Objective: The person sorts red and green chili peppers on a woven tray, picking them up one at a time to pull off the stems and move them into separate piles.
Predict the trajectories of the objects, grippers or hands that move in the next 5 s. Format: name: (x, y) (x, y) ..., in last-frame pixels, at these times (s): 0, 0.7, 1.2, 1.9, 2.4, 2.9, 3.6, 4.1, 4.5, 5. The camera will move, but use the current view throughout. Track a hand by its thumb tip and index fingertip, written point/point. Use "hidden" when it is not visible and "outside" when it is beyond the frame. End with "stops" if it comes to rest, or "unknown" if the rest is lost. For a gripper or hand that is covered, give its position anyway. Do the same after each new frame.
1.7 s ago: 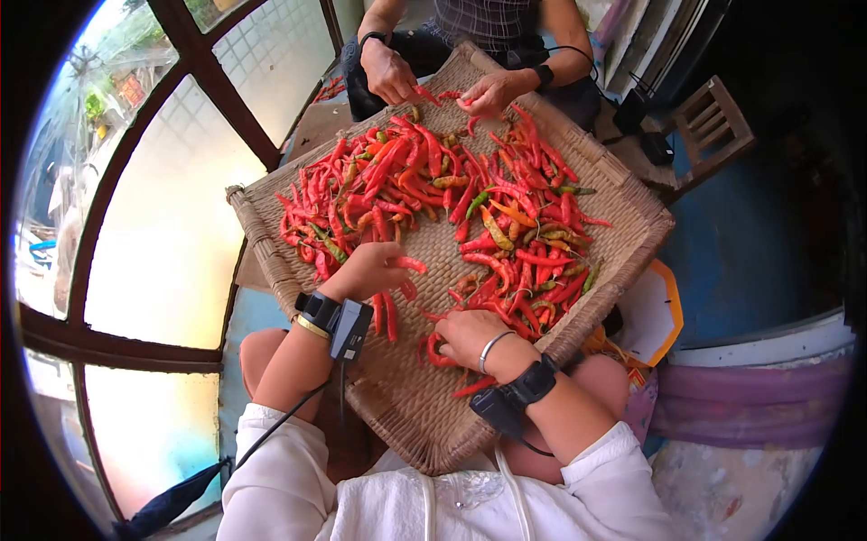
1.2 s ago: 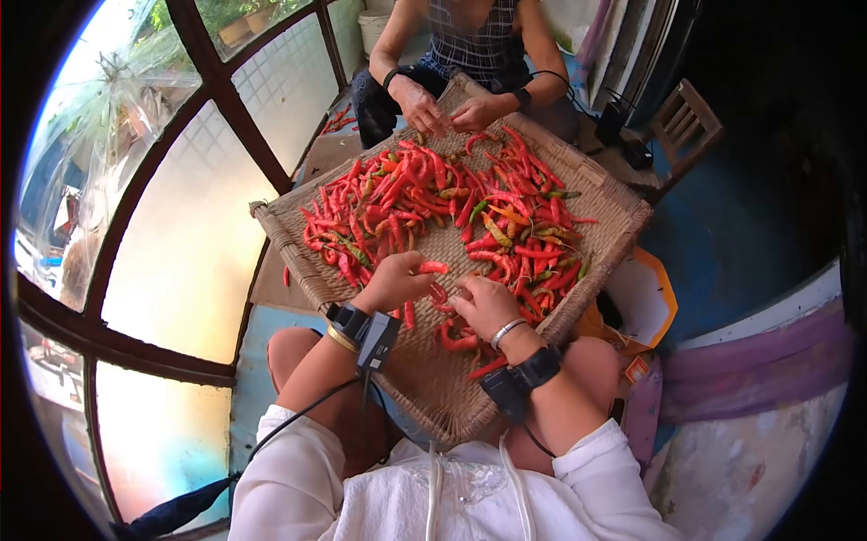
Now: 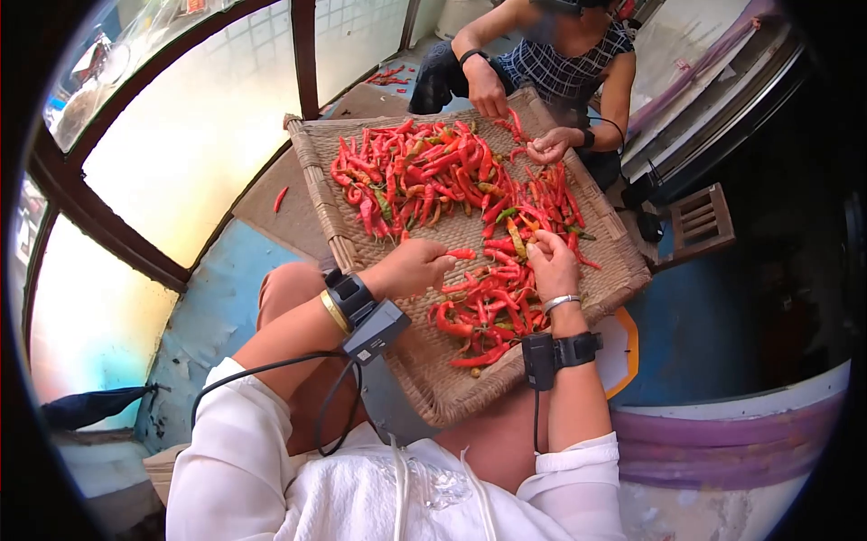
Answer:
long orange-red chili pepper: hidden hidden hidden (438, 283) (435, 306) stops
left hand: (453, 259)/(446, 274) (405, 235)/(409, 236) (405, 243)/(405, 245) (426, 265)/(428, 266) (420, 184)/(411, 174) (431, 178)/(434, 160) (431, 190)/(444, 160) (439, 241)/(448, 213) (450, 258)/(451, 233) (446, 226)/(443, 216)
right hand: (528, 245)/(536, 233) (422, 281)/(412, 270) (444, 255)/(447, 253) (491, 229)/(484, 213) (488, 232)/(489, 229) (540, 229)/(533, 224) (528, 216)/(531, 207) (495, 244)/(497, 231) (486, 234)/(491, 217) (511, 211)/(507, 207)

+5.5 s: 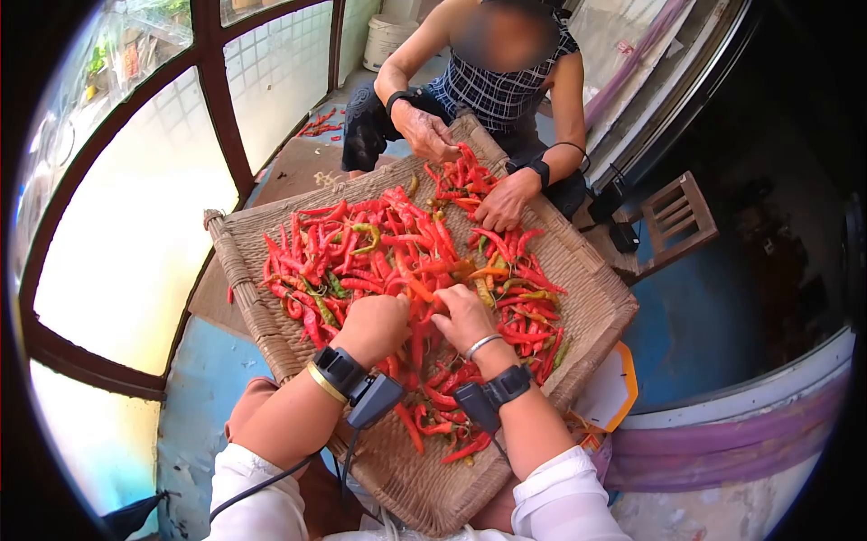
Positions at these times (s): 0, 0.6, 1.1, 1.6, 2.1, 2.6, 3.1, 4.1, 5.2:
orange-red chili pepper: (420, 288) (423, 295) (418, 294) (413, 303) (446, 308) (443, 312) hidden hidden hidden
small orange chili pepper: hidden hidden hidden hidden hidden hidden hidden (453, 302) (481, 306)
left hand: (404, 329)/(391, 313) (421, 306)/(407, 302) (422, 320)/(404, 308) (408, 330)/(398, 327) (435, 318)/(417, 323) (429, 317)/(418, 328) (419, 323)/(411, 309) (414, 328)/(411, 308) (440, 339)/(436, 330)
right hand: (433, 317)/(438, 295) (450, 310)/(455, 288) (499, 278)/(516, 259) (431, 324)/(431, 305) (465, 303)/(462, 295) (504, 292)/(518, 272) (512, 289)/(504, 292) (456, 304)/(460, 298) (469, 312)/(466, 308)

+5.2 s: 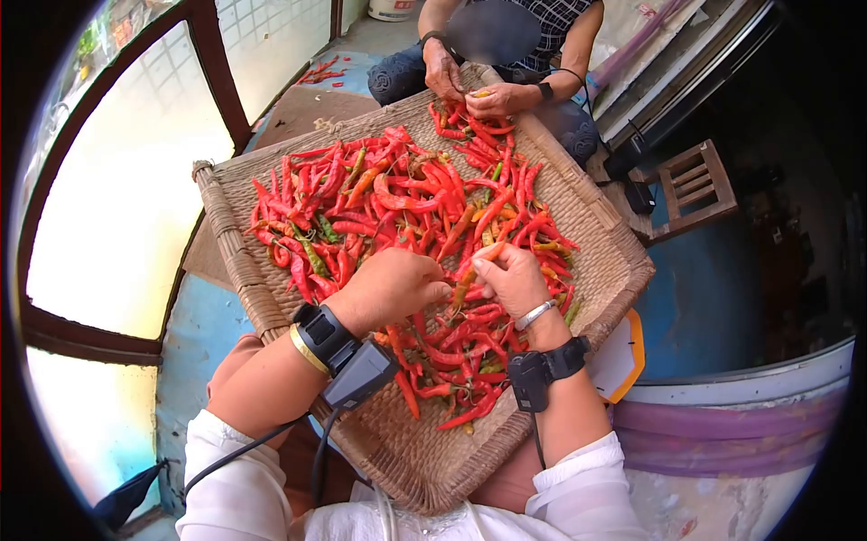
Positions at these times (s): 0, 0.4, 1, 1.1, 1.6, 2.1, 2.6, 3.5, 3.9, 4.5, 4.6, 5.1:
left hand: (440, 292)/(436, 281) (402, 279)/(409, 260) (408, 275)/(404, 268) (407, 271)/(402, 264) (454, 356)/(448, 332) (399, 309)/(397, 286) (390, 295)/(381, 293) (414, 304)/(405, 299) (435, 406)/(424, 395) (484, 301)/(509, 276) (439, 282)/(450, 267) (390, 302)/(391, 302)
right hand: (474, 262)/(471, 257) (456, 279)/(460, 257) (452, 288)/(454, 276) (471, 282)/(473, 269) (500, 269)/(505, 251) (433, 289)/(438, 279) (540, 260)/(549, 241) (504, 264)/(509, 258) (438, 313)/(427, 290) (405, 312)/(403, 285) (409, 318)/(406, 302) (415, 315)/(416, 312)

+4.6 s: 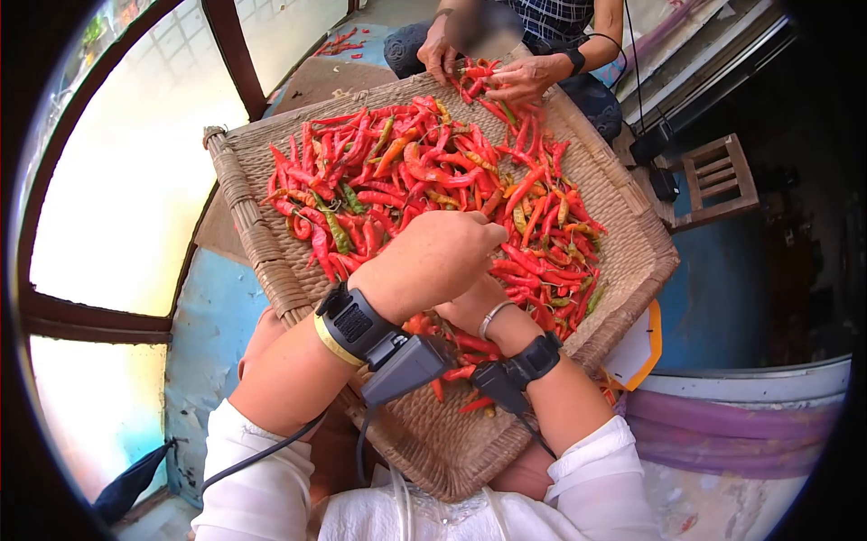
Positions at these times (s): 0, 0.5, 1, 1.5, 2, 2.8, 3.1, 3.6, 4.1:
large plump red chili pepper: hidden hidden hidden hidden (460, 273) (586, 228) (579, 233) (588, 230) (569, 237)
left hand: (477, 259)/(489, 243) (419, 278)/(421, 278) (423, 303)/(419, 300) (416, 315)/(401, 306) (445, 293)/(438, 263) (426, 295)/(439, 269) (453, 284)/(460, 245) (467, 264)/(444, 254) (458, 262)/(440, 250)
right hand: (436, 296)/(433, 279) (443, 292)/(444, 289) (543, 248)/(549, 233) (444, 303)/(443, 282) (448, 280)/(449, 271) (622, 219)/(621, 214) (622, 223)/(623, 216) (640, 221)/(642, 213) (607, 225)/(605, 216)

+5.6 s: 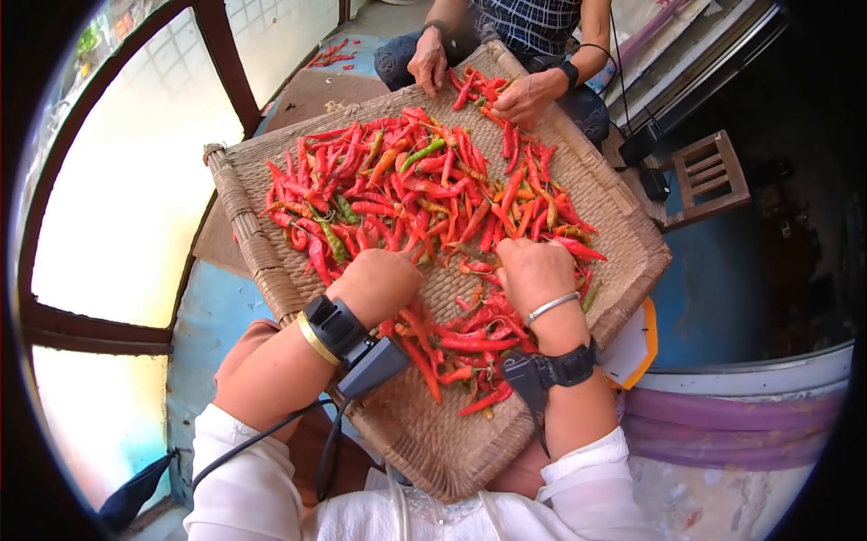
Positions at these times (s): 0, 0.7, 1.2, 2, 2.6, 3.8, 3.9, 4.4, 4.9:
long orange-red chili pepper: (424, 371) (424, 371) (424, 371) (424, 371) (424, 371) (438, 393) (437, 407) stops
left hand: (399, 286)/(402, 285) (393, 305)/(388, 304) (392, 292)/(384, 292) (393, 287)/(392, 288) (407, 310)/(415, 312) (382, 314)/(376, 313) (383, 315)/(376, 314) (377, 314)/(377, 310) (403, 342)/(404, 335)
right hand: (510, 259)/(509, 259) (429, 344)/(420, 336) (412, 333)/(420, 330) (426, 356)/(433, 342) (494, 333)/(503, 327) (451, 390)/(448, 384) (451, 398)/(449, 394) (419, 338)/(422, 340) (449, 345)/(457, 337)

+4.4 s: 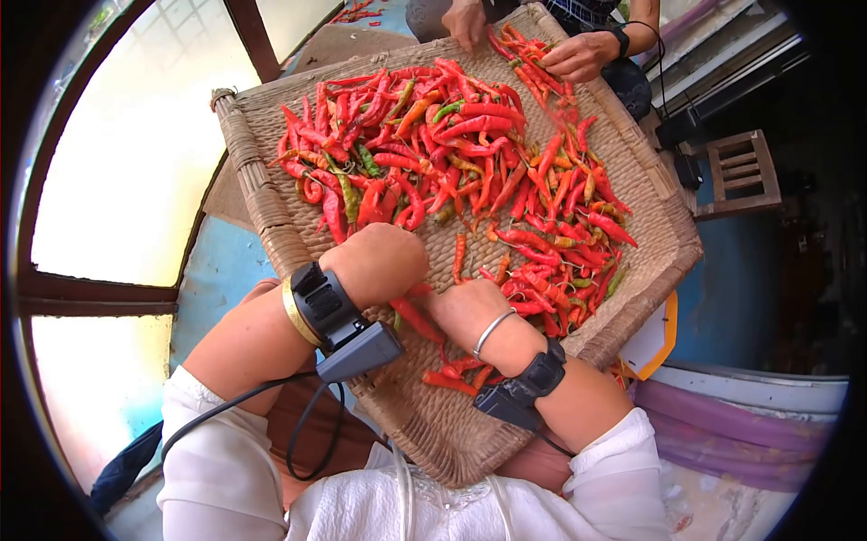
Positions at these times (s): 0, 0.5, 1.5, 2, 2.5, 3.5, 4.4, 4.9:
left hand: (396, 279)/(395, 275) (423, 313)/(424, 305) (507, 251)/(533, 226) (429, 254)/(429, 251) (444, 254)/(446, 244) (437, 247)/(433, 238) (447, 241)/(443, 243) (448, 240)/(443, 243)
right hand: (440, 309)/(442, 311) (473, 320)/(483, 311) (569, 222)/(579, 211) (511, 266)/(516, 241) (493, 211)/(496, 190) (546, 195)/(549, 184) (541, 182)/(546, 173) (527, 195)/(524, 193)

